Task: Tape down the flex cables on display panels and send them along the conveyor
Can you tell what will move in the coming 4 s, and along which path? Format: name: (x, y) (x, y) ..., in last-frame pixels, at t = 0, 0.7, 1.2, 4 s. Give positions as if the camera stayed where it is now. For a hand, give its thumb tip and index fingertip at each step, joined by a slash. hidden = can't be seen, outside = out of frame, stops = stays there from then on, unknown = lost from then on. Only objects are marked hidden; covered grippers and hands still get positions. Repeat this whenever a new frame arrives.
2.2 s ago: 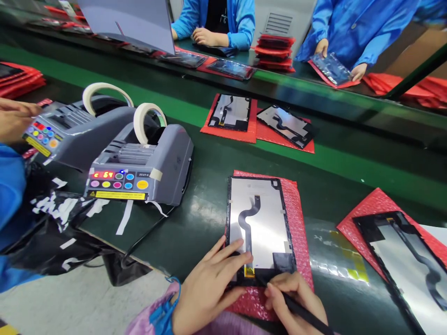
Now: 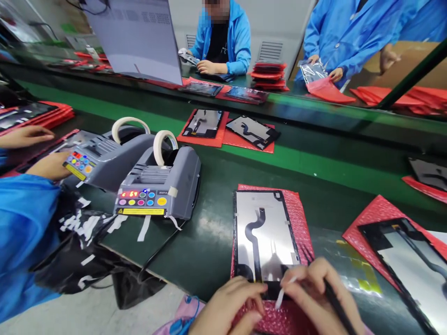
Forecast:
black tweezers: (338, 307) (266, 237) (312, 230) (377, 292)
red bubble-wrap bag: (278, 253) (278, 253) (282, 242) (283, 139)
display panel with flex cable: (252, 131) (252, 131) (252, 131) (328, 266)
strip of white tape: (281, 294) (244, 231) hidden hidden
left hand: (260, 314)/(271, 297) (238, 263)/(248, 248) (238, 260)/(249, 250) unknown
right hand: (286, 285)/(314, 299) (244, 229)/(257, 231) (297, 219)/(309, 225) (355, 275)/(361, 284)

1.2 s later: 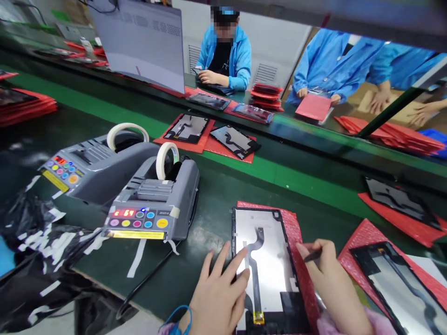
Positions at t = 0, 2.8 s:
black tweezers: (314, 255) (378, 324)
red bubble-wrap bag: (281, 265) (287, 161)
display panel with flex cable: (235, 140) (373, 313)
right hand: (299, 242)/(310, 249) (358, 306)/(361, 314)

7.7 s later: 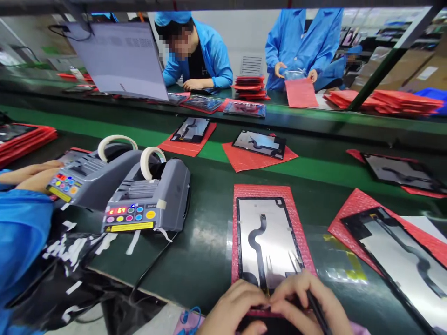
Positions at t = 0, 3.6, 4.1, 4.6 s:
display panel with flex cable: (260, 143) hidden hidden (259, 255)
red bubble-wrap bag: (256, 154) (246, 247) (253, 265) (271, 261)
left hand: (265, 328)/(273, 310) (257, 267)/(261, 253) (247, 244)/(243, 227) (243, 238)/(234, 225)

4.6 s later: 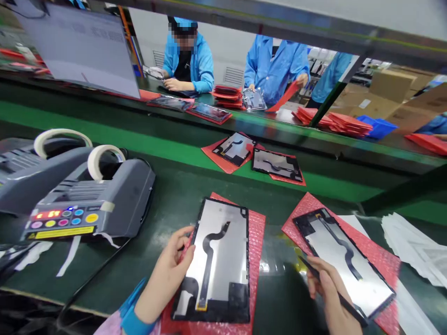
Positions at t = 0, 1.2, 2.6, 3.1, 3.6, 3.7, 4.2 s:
black tweezers: (334, 291) hidden (229, 311) (239, 294) (250, 274) (253, 269) (218, 245)
strip of white tape: hidden hidden hidden (69, 266) (142, 256) (157, 255) (198, 250)
left hand: (199, 244)/(194, 231) (198, 312)/(211, 283) (189, 318)/(197, 279) (77, 286)/(86, 293) (198, 314)/(212, 290) (183, 293)/(200, 274) (190, 278)/(200, 258)

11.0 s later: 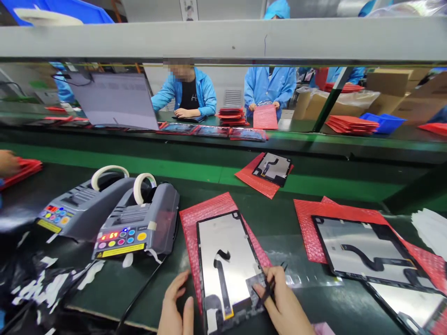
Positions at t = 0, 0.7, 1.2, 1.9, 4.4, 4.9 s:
black tweezers: (269, 289) (273, 276) (296, 282) (315, 257) hidden hidden
display panel with flex cable: (230, 270) (219, 265) (223, 257) stops
right hand: (260, 285)/(268, 288) (271, 276)/(259, 253) (286, 272)/(288, 274) (299, 246)/(303, 256) unknown

